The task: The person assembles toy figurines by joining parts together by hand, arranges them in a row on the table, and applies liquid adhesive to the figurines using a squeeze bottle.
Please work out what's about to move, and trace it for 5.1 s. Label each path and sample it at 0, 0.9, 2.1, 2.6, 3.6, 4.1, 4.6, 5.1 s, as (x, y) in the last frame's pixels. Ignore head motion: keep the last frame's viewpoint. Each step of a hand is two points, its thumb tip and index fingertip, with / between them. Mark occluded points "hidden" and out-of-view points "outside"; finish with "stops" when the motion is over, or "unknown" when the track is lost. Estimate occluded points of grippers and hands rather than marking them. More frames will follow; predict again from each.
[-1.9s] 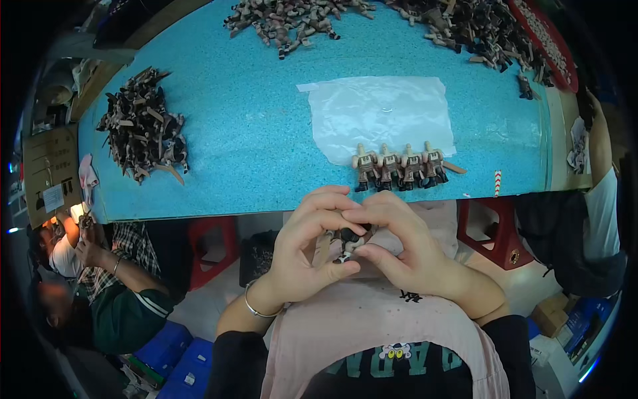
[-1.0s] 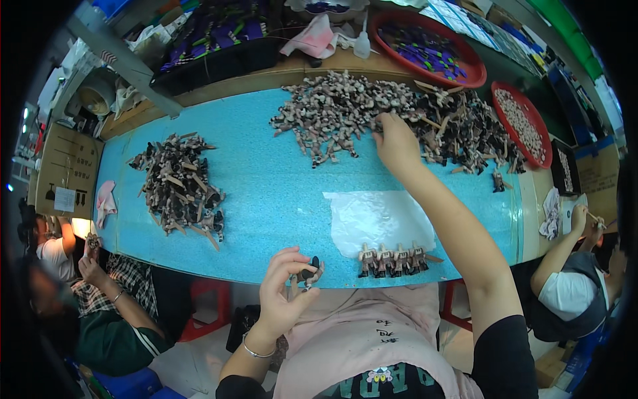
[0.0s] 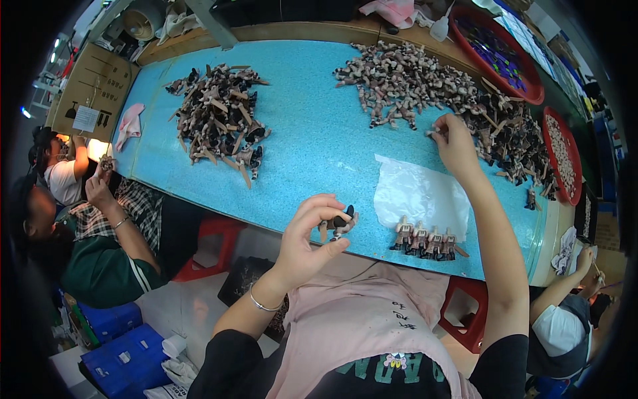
brown toy figurine body: (403, 234) (403, 234) (369, 254) (369, 258) (375, 272) (377, 267) (379, 271) (369, 255)
small toy limb part: (436, 132) (441, 199) (375, 263) (373, 263) (370, 265) (371, 272) (372, 282) (365, 265)
left hand: (348, 244)/(344, 221) (368, 245)/(383, 213) (364, 272)/(371, 242) (362, 266)/(366, 247) (365, 274)/(369, 256) (375, 289)/(378, 249) (376, 298)/(384, 268) (371, 279)/(373, 253)
right hand: (436, 134)/(438, 124) (437, 200)/(436, 195) (379, 272)/(377, 257) (374, 273)/(376, 261) (390, 270)/(384, 278) (382, 281)/(384, 269) (383, 286)/(390, 252) (410, 244)/(411, 226)

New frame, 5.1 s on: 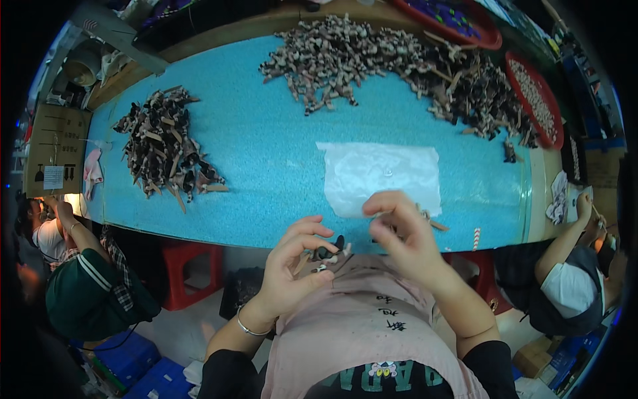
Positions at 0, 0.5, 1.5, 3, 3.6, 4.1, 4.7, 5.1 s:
brown toy figurine body: (327, 253) (287, 241) hidden hidden hidden hidden hidden hidden
brown toy figurine body: (383, 222) (383, 222) (383, 222) (347, 247) (348, 253) (339, 249) (362, 289) (367, 283)
small toy limb part: (325, 264) (286, 254) hidden hidden hidden hidden hidden hidden
small toy limb part: hidden (348, 90) (400, 128) (353, 254) (350, 257) (336, 239) (354, 280) (355, 282)
left hand: (335, 278)/(331, 250) (301, 262)/(293, 240) (287, 222)/(283, 191) (349, 266)/(347, 231) (338, 255)/(342, 242) (317, 258)/(317, 242) (351, 288)/(351, 278) (363, 296)/(358, 267)
right hand: (372, 232)/(368, 212) (348, 90)/(355, 85) (399, 132)/(400, 125) (361, 262)/(356, 247) (355, 263)/(353, 249) (373, 254)/(391, 229) (368, 291)/(369, 296) (365, 297)/(373, 288)

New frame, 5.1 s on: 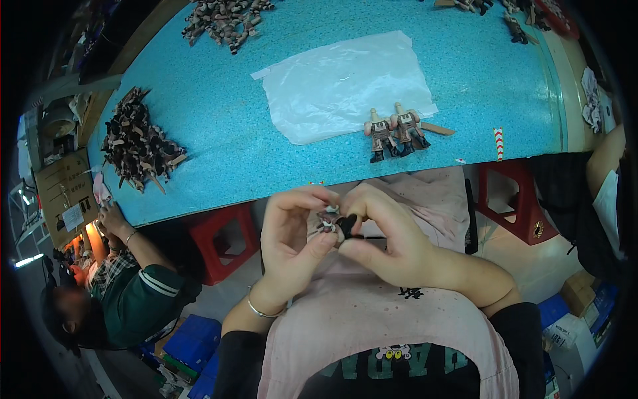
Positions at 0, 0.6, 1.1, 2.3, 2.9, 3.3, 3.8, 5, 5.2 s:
brown toy figurine body: (337, 225) (335, 225) (302, 192) (132, 169) hidden hidden hidden hidden hidden
brown toy figurine body: (380, 135) (380, 135) (380, 135) (380, 135) (380, 135) (346, 146) (325, 180) (312, 176) (324, 192)
small toy limb part: (327, 225) (330, 241) (301, 206) hidden hidden hidden hidden hidden hidden
small toy limb part: hidden hidden hidden (305, 17) (368, 69) (394, 82) (339, 189) (315, 163) (323, 182)
left hand: (340, 243)/(326, 206) (343, 262)/(345, 219) (315, 221)/(305, 188) (142, 160)/(124, 157) (376, 179)/(376, 128) (348, 171)/(340, 128) (341, 203)/(325, 157) (308, 194)/(298, 174) (310, 212)/(304, 194)
right hand: (345, 243)/(354, 231) (348, 240)/(332, 205) (332, 191)/(311, 158) (307, 23)/(299, 18) (369, 72)/(364, 63) (397, 74)/(379, 80) (354, 197)/(338, 178) (355, 160)/(358, 145) (347, 180)/(344, 198)

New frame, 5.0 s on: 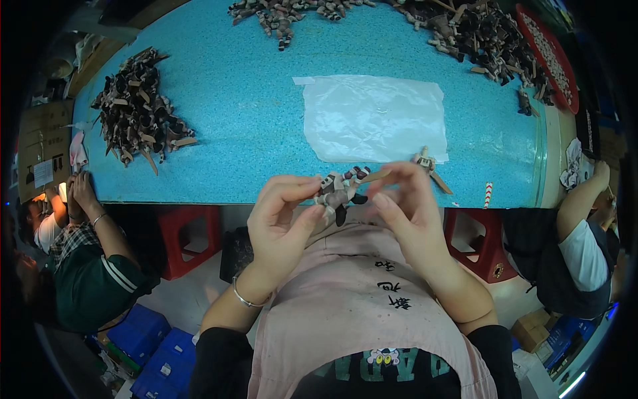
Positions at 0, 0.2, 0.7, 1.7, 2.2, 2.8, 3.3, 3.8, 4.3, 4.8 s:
brown toy figurine body: (337, 194) (349, 211) (348, 239) (344, 220) (312, 196) (251, 177) (123, 114) hidden hidden hidden
brown toy figurine body: (425, 163) (425, 163) (425, 163) (425, 163) (425, 163) (425, 163) (425, 163) (425, 163) (400, 190) (377, 195)
small toy limb part: (337, 182) (343, 201) (340, 235) (341, 232) (310, 207) (258, 188) hidden hidden hidden hidden
small toy limb part: hidden hidden hidden hidden hidden (336, 8) (401, 69) (408, 100) (433, 157) (378, 207)
left hand: (324, 209)/(319, 188) (323, 227)/(323, 209) (342, 250)/(341, 212) (353, 250)/(351, 212) (320, 223)/(314, 192) (271, 195)/(257, 169) (132, 112)/(114, 103) (385, 201)/(396, 162) (388, 212)/(398, 168) (376, 222)/(373, 176)
right hand: (380, 188)/(382, 175) (369, 204)/(359, 219) (357, 232)/(359, 236) (356, 234)/(348, 203) (402, 79)/(395, 67) (333, 14)/(341, 4) (394, 74)/(396, 65) (405, 105)/(405, 99) (439, 154)/(423, 144) (389, 218)/(380, 196)

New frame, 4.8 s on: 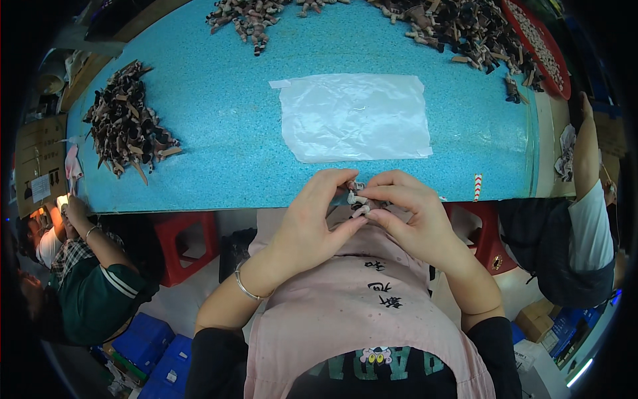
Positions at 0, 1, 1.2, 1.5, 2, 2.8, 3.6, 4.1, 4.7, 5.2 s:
brown toy figurine body: (357, 195) (366, 199) (351, 190) (353, 217) (354, 233) (344, 222) (329, 220) (171, 156) hidden hidden
small toy limb part: (362, 205) (358, 195) (353, 175) (349, 201) (349, 224) (339, 226) (335, 228) (189, 162) hidden hidden
pile of assembled toy figurines: (127, 122) (127, 122) (127, 122) (127, 122) (127, 122) (127, 122) (127, 122) (127, 122) (120, 124) (116, 110)
left hand: (361, 221)/(355, 175) (346, 198)/(348, 183) (334, 200)/(332, 180) (333, 210)/(333, 196) (347, 227)/(350, 218) (344, 236)/(335, 205) (350, 244)/(343, 210) (202, 164)/(181, 152) (188, 144)/(165, 128) (178, 103)/(154, 87)
right hand: (374, 216)/(363, 195) (376, 200)/(380, 181) (390, 187)/(387, 189) (375, 207)/(372, 228) (366, 231)/(369, 240) (350, 240)/(357, 214) (349, 227)/(339, 199) (354, 191)/(349, 182) (347, 187)/(342, 188) (343, 189)/(338, 189)

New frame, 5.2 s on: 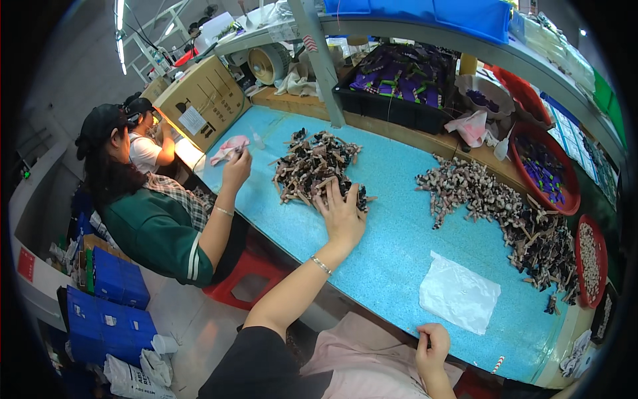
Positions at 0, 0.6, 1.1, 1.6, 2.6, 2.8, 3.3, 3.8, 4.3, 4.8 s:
pile of assembled toy figurines: (317, 168) (316, 164) (335, 172) stops
brown toy figurine body: hidden hidden hidden (516, 312) (465, 335) (451, 340) (429, 336) (427, 320) (429, 323) (429, 327)
brown toy figurine body: hidden hidden hidden (526, 315) (513, 334) (505, 333) (495, 339) (452, 325) stops
brown toy figurine body: (551, 304) (551, 304) (544, 319) (537, 332) (527, 345) (524, 348) (524, 348) (524, 348) (522, 351) (520, 353)
left hand: (359, 209)/(356, 185) (370, 171)/(352, 141) (389, 275)/(393, 246) (384, 277)/(386, 253) (473, 351)/(486, 341) (441, 346)/(458, 328) (414, 345)/(443, 328) (415, 334)/(431, 311) (420, 340)/(443, 313) (424, 339)/(445, 318)
right hand: (422, 333)/(421, 331) (410, 334)/(409, 328) (543, 286)/(551, 281) (518, 313)/(525, 307) (503, 341)/(510, 327) (493, 339)/(504, 325) (488, 356)/(497, 331) (439, 344)/(453, 319) (512, 350)/(518, 330) (516, 366)/(524, 342)

